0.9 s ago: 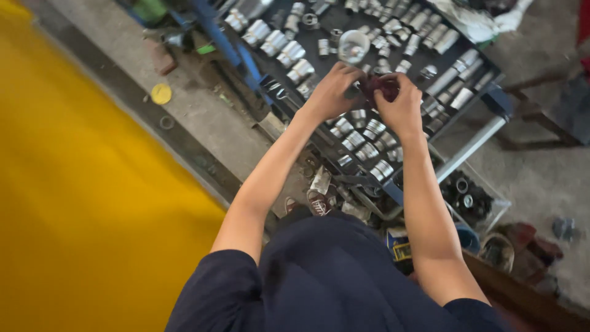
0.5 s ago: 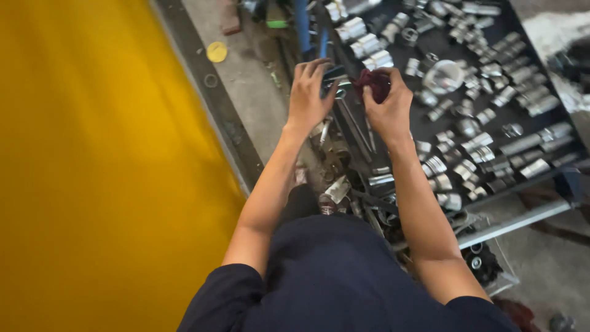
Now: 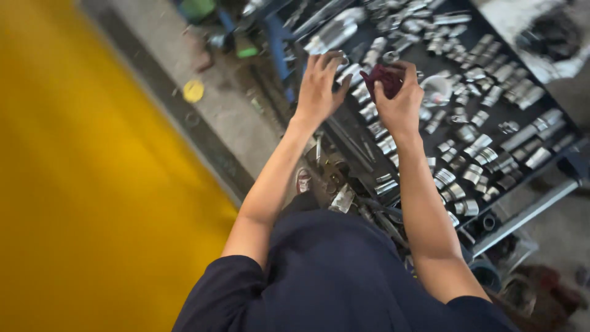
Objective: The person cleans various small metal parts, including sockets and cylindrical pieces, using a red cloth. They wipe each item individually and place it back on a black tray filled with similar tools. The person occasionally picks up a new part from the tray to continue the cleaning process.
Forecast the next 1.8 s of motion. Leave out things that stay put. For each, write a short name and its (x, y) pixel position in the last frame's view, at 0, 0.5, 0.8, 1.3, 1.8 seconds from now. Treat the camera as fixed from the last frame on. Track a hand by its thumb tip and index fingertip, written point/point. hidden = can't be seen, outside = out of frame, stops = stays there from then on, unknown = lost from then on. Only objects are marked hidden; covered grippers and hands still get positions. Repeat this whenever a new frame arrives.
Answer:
dark red cloth: (384, 80) (422, 91) (410, 95) (407, 99) (452, 130)
short steel socket: (341, 62) (386, 63) stops
left hand: (348, 77)/(343, 58) (387, 75)/(391, 57) (384, 81)/(389, 62) (381, 98)/(395, 90) (415, 121)/(438, 93)
right hand: (378, 82)/(393, 64) (416, 92)/(436, 78) (403, 96)/(421, 83) (400, 104)/(413, 92) (445, 129)/(458, 122)

